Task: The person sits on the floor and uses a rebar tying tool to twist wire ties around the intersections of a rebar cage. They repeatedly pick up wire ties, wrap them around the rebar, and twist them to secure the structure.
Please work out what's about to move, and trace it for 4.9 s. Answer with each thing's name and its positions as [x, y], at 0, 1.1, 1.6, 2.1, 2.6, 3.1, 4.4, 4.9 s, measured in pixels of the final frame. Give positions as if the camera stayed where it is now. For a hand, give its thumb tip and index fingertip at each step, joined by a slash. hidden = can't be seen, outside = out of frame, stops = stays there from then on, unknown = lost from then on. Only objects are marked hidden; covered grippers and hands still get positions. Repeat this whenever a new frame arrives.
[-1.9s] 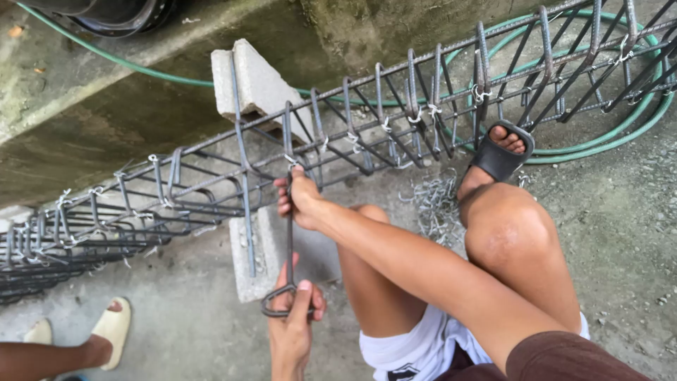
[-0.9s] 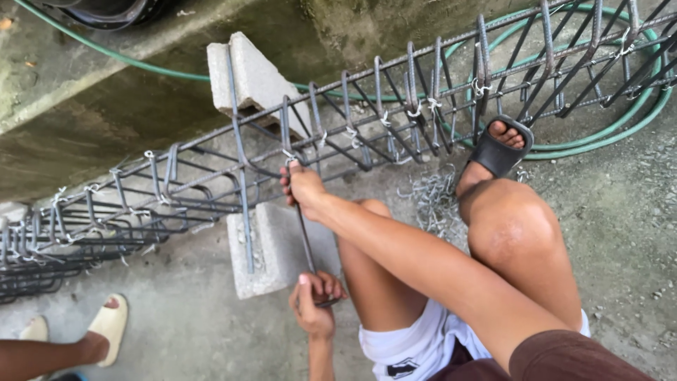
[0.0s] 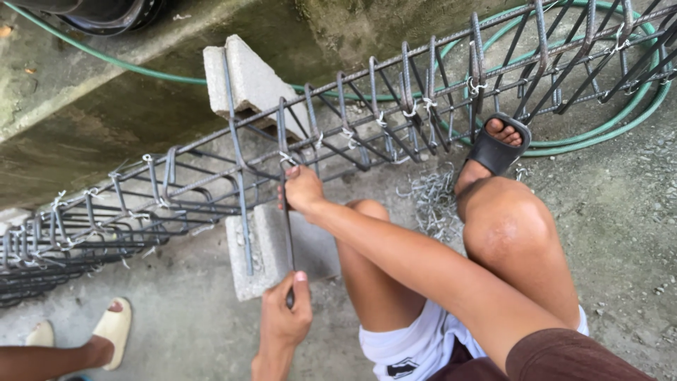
metal rebar tying hook with loop handle: [289, 238] [295, 245] [297, 244] [299, 233] [308, 237] [323, 229] [339, 222] [331, 227]
silver wire tie: [287, 159] [287, 160] [287, 161] [281, 158] [279, 163] [263, 170] [274, 172] [276, 169]
left hand: [301, 280]/[307, 290] [278, 296]/[307, 255] [302, 290]/[292, 249] [311, 285]/[299, 248] [321, 286]/[309, 262] [359, 274]/[359, 269] [379, 266]/[383, 265] [358, 290]/[357, 247]
right hand: [294, 167]/[285, 174] [288, 173]/[277, 174] [290, 174]/[277, 178] [297, 182]/[306, 182] [309, 182]/[316, 150] [309, 182]/[301, 150] [293, 181]/[299, 152] [302, 173]/[299, 146]

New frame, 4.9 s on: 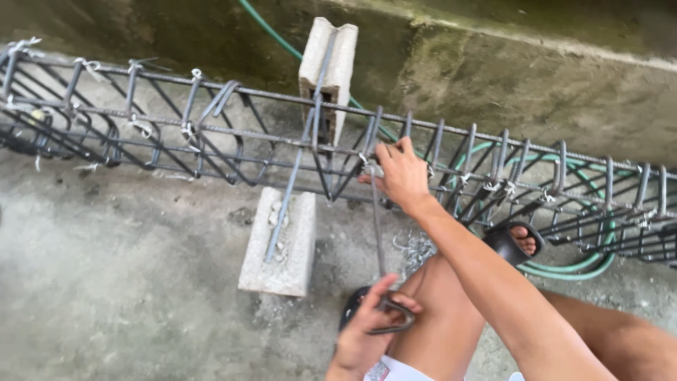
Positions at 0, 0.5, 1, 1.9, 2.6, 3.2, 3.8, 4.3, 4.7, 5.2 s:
metal rebar tying hook with loop handle: [379, 246] [361, 239] [360, 242] [329, 263] [349, 233] [350, 236] [351, 239] [357, 237] stops
left hand: [384, 320]/[395, 277] [374, 284]/[369, 273] [366, 289]/[366, 280] [340, 302]/[333, 292] [357, 257]/[350, 245] [350, 253]/[345, 247] [357, 267]/[351, 252] [362, 280]/[355, 262] stops
right hand: [361, 179]/[379, 155] [370, 182]/[382, 159] [367, 185]/[387, 163] [351, 185]/[375, 165] [353, 184]/[374, 159] [354, 179]/[356, 132] [350, 176]/[353, 130] [360, 180]/[361, 133] stops

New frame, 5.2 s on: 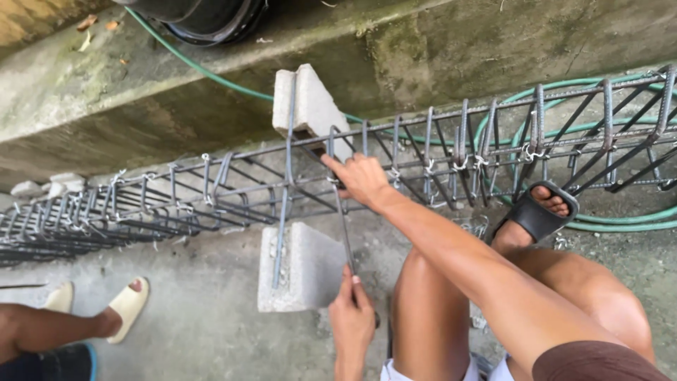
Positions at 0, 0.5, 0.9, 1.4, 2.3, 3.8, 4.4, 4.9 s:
metal rebar tying hook with loop handle: [347, 249] [332, 247] [329, 245] [330, 244] [329, 247] [355, 180] [367, 158] [410, 167]
left hand: [357, 285]/[350, 269] [336, 286]/[328, 269] [330, 286]/[320, 266] [333, 291]/[317, 268] [334, 293]/[317, 270] [370, 224]/[376, 205] [382, 209]/[385, 200] [414, 214]/[419, 207]
right hand: [342, 193]/[327, 157] [340, 195]/[327, 161] [339, 197]/[326, 160] [340, 199]/[327, 162] [338, 199]/[332, 165] [488, 197]/[490, 199] [505, 304]/[510, 302] [526, 270]/[540, 261]

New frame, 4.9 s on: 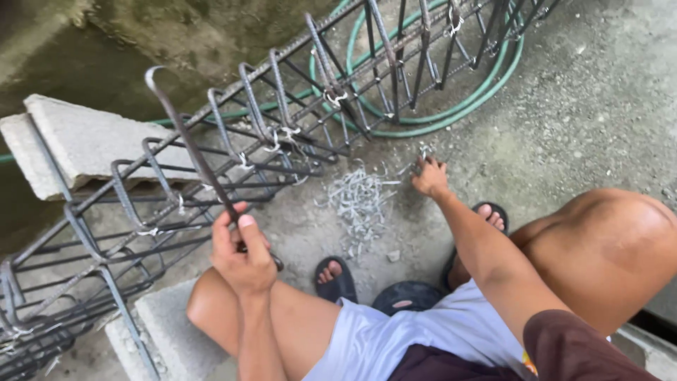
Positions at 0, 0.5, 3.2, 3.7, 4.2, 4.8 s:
metal rebar tying hook with loop handle: [206, 173] [214, 158] outside outside outside outside
silver wire tie: [424, 152] [396, 178] hidden hidden hidden hidden
right hand: [411, 175]/[418, 159] [391, 184]/[391, 178] outside outside outside outside

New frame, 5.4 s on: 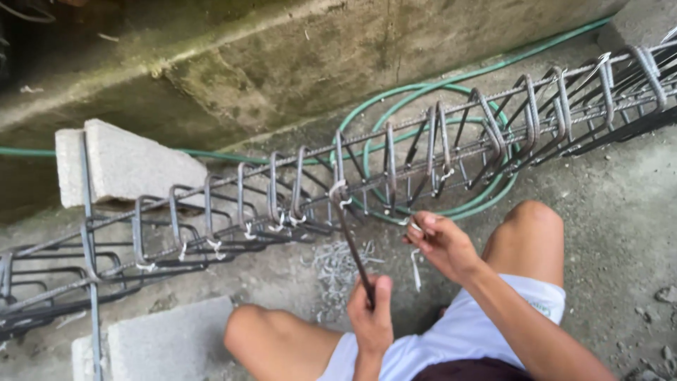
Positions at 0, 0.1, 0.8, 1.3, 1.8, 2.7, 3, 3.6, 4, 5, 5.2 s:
metal rebar tying hook with loop handle: [357, 259] [378, 255] [391, 255] [393, 251] [386, 260] [398, 267] [369, 264] [360, 254] [356, 246] [371, 192] [367, 193]
silver wire tie: [414, 259] [406, 260] hidden hidden [416, 272] [418, 275] [383, 250] [364, 233] [358, 225] [399, 162] [397, 166]
left hand: [387, 282]/[390, 283] [401, 280]/[399, 272] [403, 283]/[403, 286] [404, 285]/[406, 276] [413, 293]/[417, 289] [423, 298]/[423, 298] [397, 291]/[395, 290] [386, 280]/[386, 280] [378, 270]/[378, 268] [388, 213]/[389, 210] [383, 211]/[385, 209]
right hand: [430, 216]/[433, 229] [423, 229]/[428, 238] [406, 223]/[407, 252] [400, 230]/[409, 257] [406, 220]/[425, 249] [417, 219]/[424, 244] [407, 195]/[411, 170] [386, 189]/[405, 176] [385, 189]/[401, 170] [407, 169]/[402, 160] [406, 172]/[397, 162]

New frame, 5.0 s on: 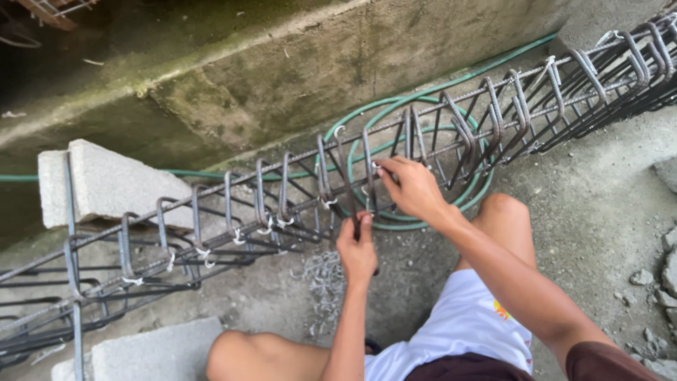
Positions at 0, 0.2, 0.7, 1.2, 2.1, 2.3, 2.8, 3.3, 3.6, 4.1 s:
metal rebar tying hook with loop handle: [350, 201] [347, 202] [340, 197] [354, 190] [344, 197] [338, 209] [320, 246] [333, 246] [326, 246] [325, 249]
silver wire tie: [374, 169] [373, 173] [368, 174] [364, 174] [365, 185] [364, 185] [359, 188] stops
left hand: [368, 219]/[369, 216] [363, 219]/[365, 216] [359, 217]/[361, 214] [366, 214]/[369, 215] [359, 215]/[361, 212] [353, 222]/[355, 218] [333, 268]/[336, 260] [329, 279]/[325, 260] [315, 283]/[315, 259] [311, 294]/[309, 267]
right hand: [382, 175]/[377, 168] [381, 178]/[372, 169] [363, 192]/[375, 173] [362, 189]/[369, 177] [371, 164]/[346, 198] [370, 164]/[343, 198] [361, 172]/[358, 194] [365, 175]/[363, 197] [365, 173]/[364, 198] [367, 187]/[361, 202]

